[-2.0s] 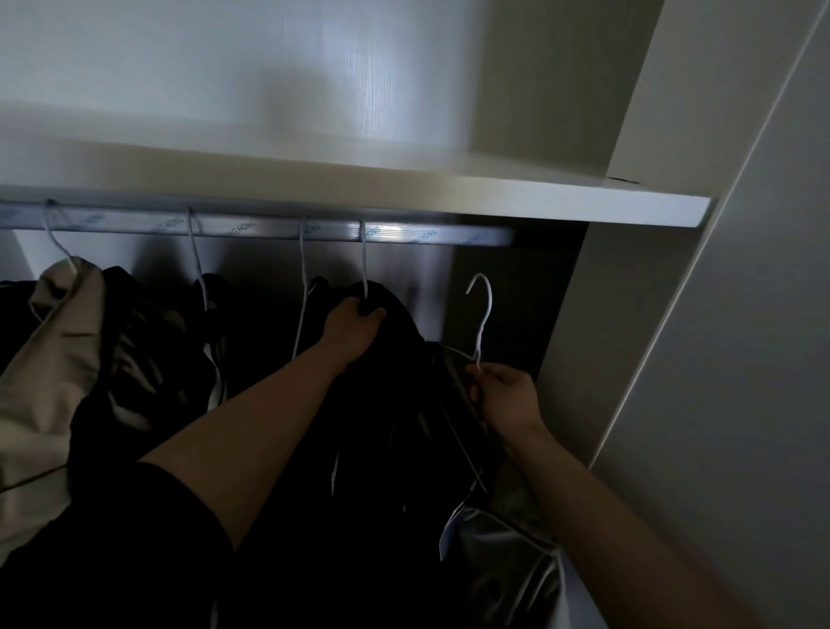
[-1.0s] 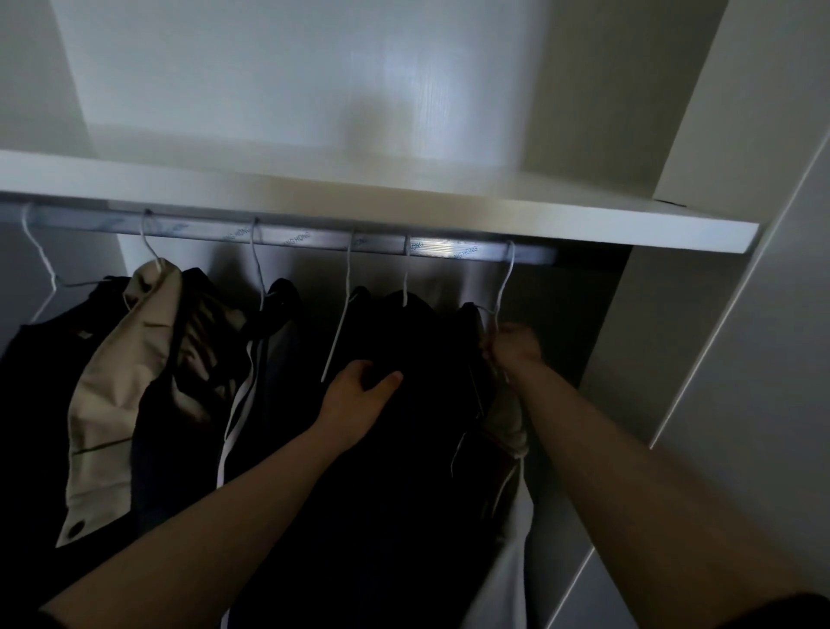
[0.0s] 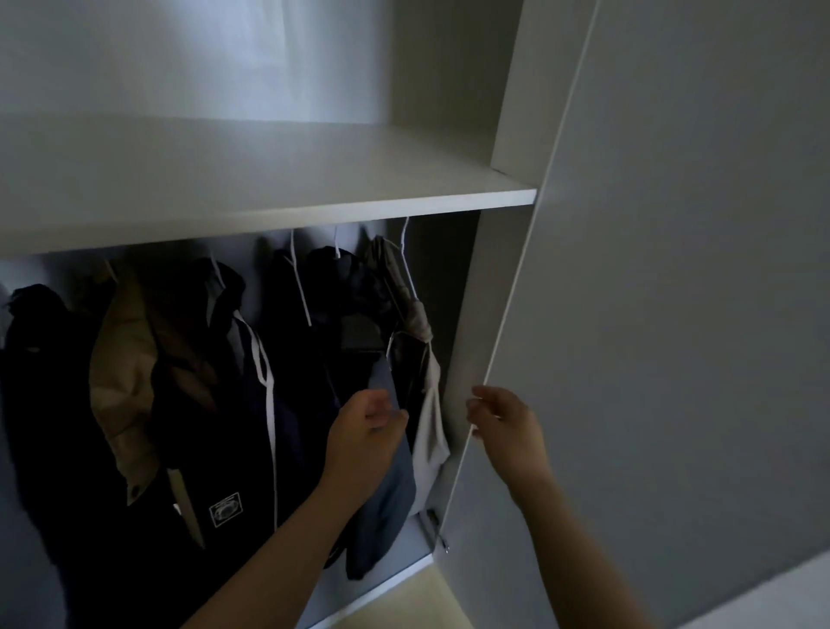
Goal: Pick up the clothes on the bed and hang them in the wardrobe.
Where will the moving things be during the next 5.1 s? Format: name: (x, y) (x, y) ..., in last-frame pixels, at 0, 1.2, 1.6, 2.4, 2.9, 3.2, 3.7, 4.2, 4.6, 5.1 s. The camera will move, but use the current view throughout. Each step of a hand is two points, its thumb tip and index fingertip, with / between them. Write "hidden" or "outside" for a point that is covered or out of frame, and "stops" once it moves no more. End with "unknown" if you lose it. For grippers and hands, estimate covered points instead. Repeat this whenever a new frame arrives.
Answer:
left hand: (401, 411)/(389, 393) (680, 462)/(689, 440) outside unknown
right hand: (473, 405)/(465, 395) outside/(829, 514) unknown

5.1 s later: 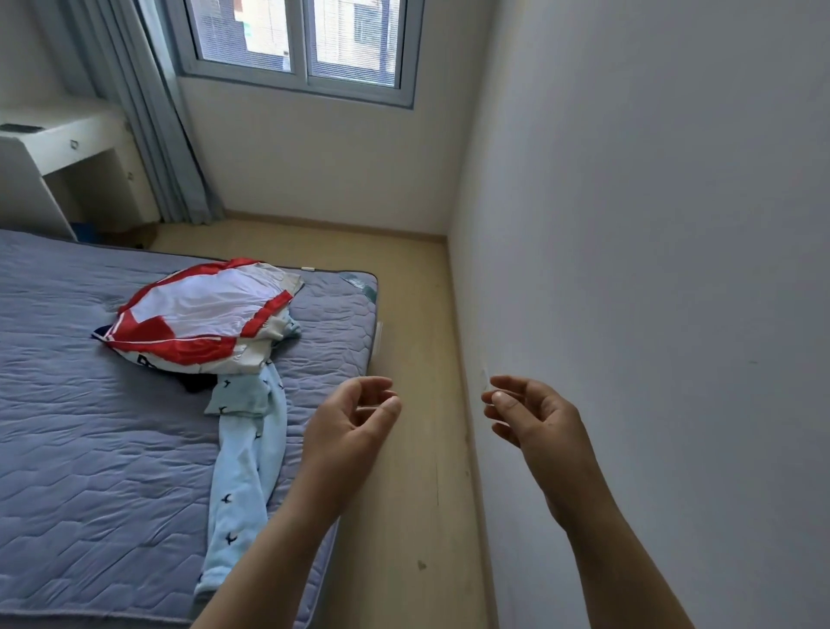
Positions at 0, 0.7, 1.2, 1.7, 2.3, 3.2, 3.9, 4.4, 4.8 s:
left hand: (397, 400)/(394, 383) (406, 254)/(405, 247) (383, 200)/(381, 194) (404, 179)/(403, 177) (407, 148)/(406, 146) (410, 113)/(408, 115) (368, 102)/(367, 99) (337, 98)/(335, 95) (300, 100)/(297, 99)
right hand: (500, 394)/(493, 380) (457, 240)/(453, 235) (422, 194)/(419, 192) (436, 174)/(434, 172) (434, 145)/(432, 143) (427, 113)/(425, 111) (384, 96)/(382, 95) (344, 91)/(341, 89) (302, 93)/(300, 91)

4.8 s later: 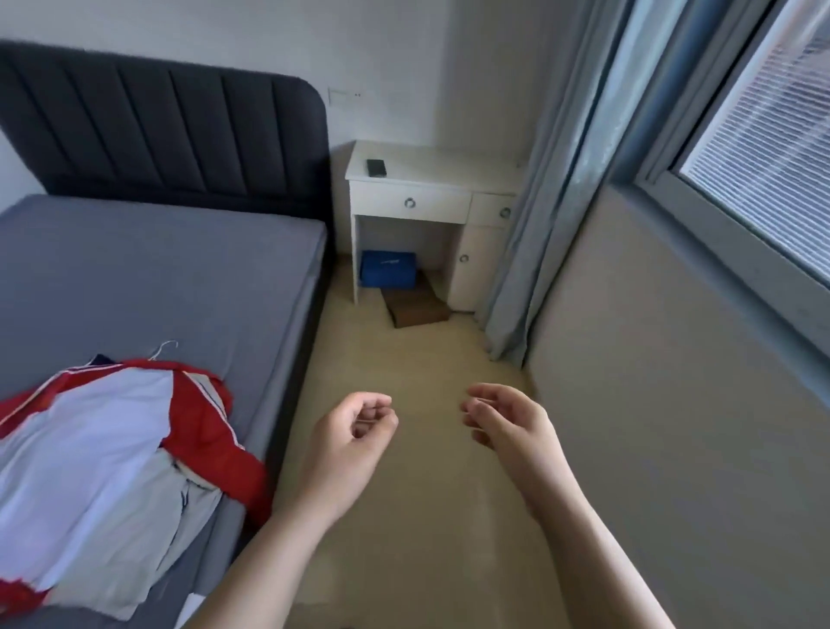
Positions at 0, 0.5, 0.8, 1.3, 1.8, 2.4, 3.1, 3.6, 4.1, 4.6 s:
red and white jacket on hanger: (97, 460) (97, 460) (97, 460) (97, 460) (97, 460) (97, 460) (97, 460) (75, 415) (83, 298) (81, 173)
left hand: (393, 417)/(394, 403) (338, 295)/(337, 287) (315, 251)/(314, 245) (235, 228)/(233, 223) (182, 226)/(179, 224) (152, 278)/(149, 276) (145, 366)/(144, 363) (140, 372)/(139, 369) (90, 322)/(86, 313) outside
right hand: (471, 404)/(466, 392) (394, 270)/(389, 263) (356, 219)/(349, 214) (266, 200)/(261, 197) (211, 197)/(207, 195) (183, 255)/(177, 253) (184, 370)/(189, 372) (162, 359)/(165, 364) (118, 277)/(110, 280) (85, 175)/(69, 172)

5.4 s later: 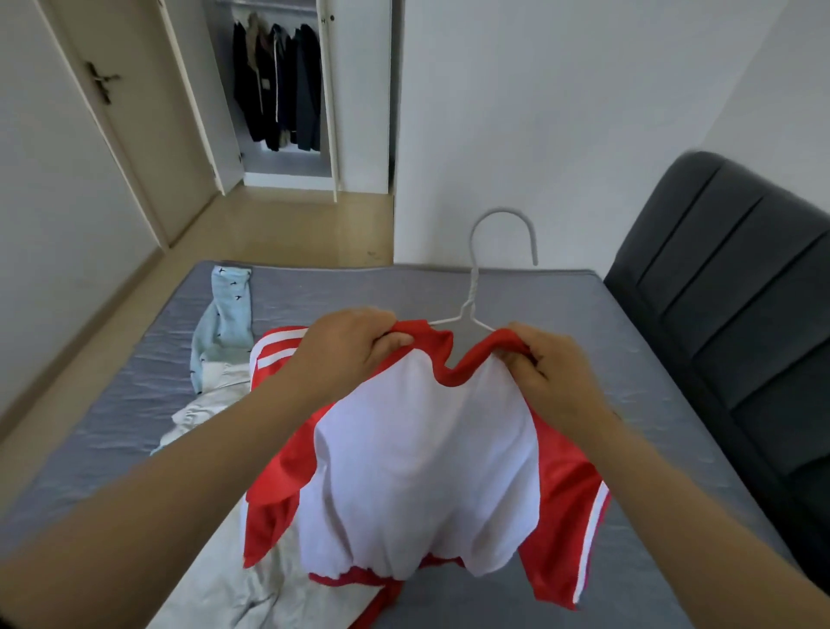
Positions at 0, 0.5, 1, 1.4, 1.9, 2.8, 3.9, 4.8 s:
red and white jacket on hanger: (421, 460) (384, 456) (310, 438) (266, 463) (282, 525) (310, 542) (297, 525) (287, 416)
cream jacket on pink hanger: (246, 571) (246, 571) (246, 571) (246, 571) (246, 571) (270, 464) (283, 428) hidden
left hand: (407, 327)/(375, 343) (322, 338)/(321, 321) (286, 334)/(252, 362) (215, 349)/(187, 390) (264, 423)/(257, 455) (303, 481)/(298, 503) (288, 451)/(279, 477) (214, 261)/(204, 309)
right hand: (504, 348)/(489, 348) (409, 334)/(406, 345) (393, 330)/(376, 314) (395, 372)/(390, 353) (423, 452)/(420, 450) (389, 527)/(393, 532) (381, 459)/(378, 460) (513, 259)/(535, 298)

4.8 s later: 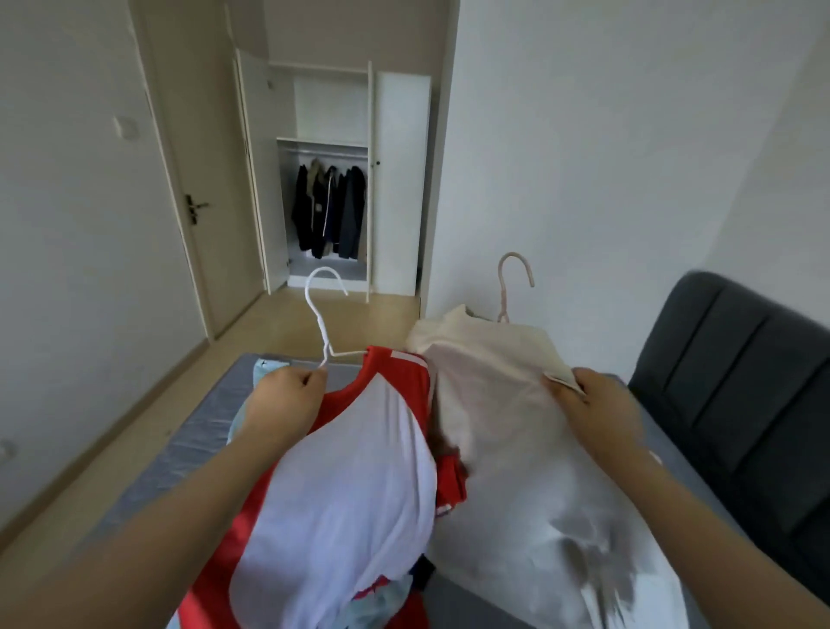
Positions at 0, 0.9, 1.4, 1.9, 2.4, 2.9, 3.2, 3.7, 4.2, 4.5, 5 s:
red and white jacket on hanger: (340, 506) (410, 470) (336, 468) (289, 479) (249, 485) (268, 509) (243, 509) (223, 516) (187, 529) (189, 566) outside
cream jacket on pink hanger: (532, 473) (808, 496) (730, 474) (630, 479) (589, 480) (577, 504) (529, 489) (449, 491) (333, 519) (338, 555) outside
left hand: (316, 365)/(305, 403) (480, 326)/(438, 292) (424, 333)/(408, 318) (421, 353)/(402, 349) (386, 340)/(391, 345) (447, 390)/(424, 381) (411, 375)/(411, 371) (380, 376)/(377, 372) (338, 395)/(325, 385) (353, 420)/(335, 404) (304, 433)/(296, 467)
right hand: (552, 373)/(573, 406) (690, 356)/(752, 395) (681, 326)/(722, 357) (635, 312)/(644, 333) (621, 310)/(621, 332) (560, 307)/(551, 320) (567, 320)/(561, 329) (527, 351)/(527, 323) (415, 312)/(397, 324) (411, 330)/(403, 341) (434, 371)/(430, 397)

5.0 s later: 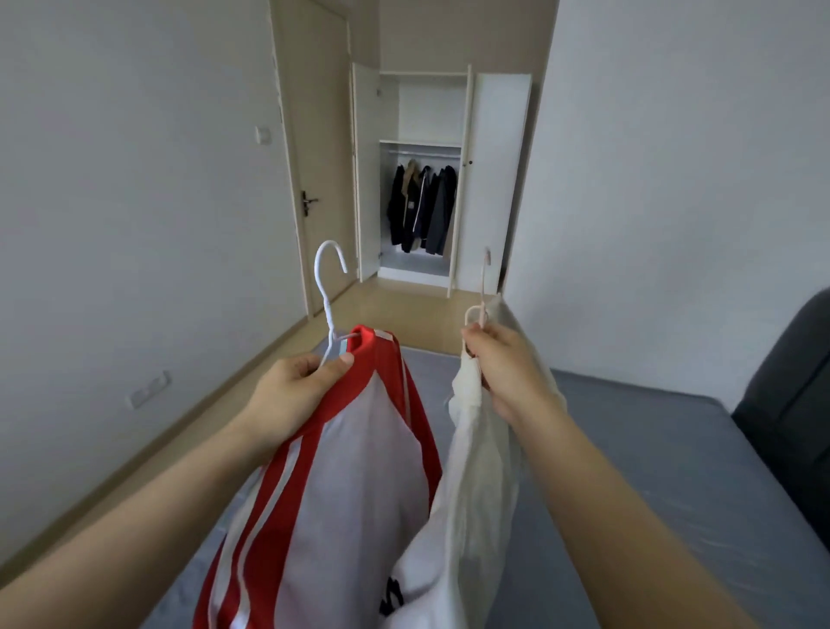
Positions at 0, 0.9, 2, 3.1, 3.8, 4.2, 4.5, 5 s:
red and white jacket on hanger: (337, 499) outside outside outside (11, 263) (96, 238) (144, 223) (216, 209)
cream jacket on pink hanger: (473, 499) outside outside outside (42, 266) (127, 242) (168, 223) (238, 210)
left hand: (358, 349)/(352, 380) outside outside outside (39, 225)/(39, 235) (114, 206)/(115, 214) (162, 195)/(161, 202) (231, 186)/(232, 192)
right hand: (462, 327)/(457, 347) (78, 440)/(70, 488) outside outside (82, 225)/(69, 231) (155, 209)/(147, 214) (193, 195)/(184, 199) (259, 185)/(253, 187)

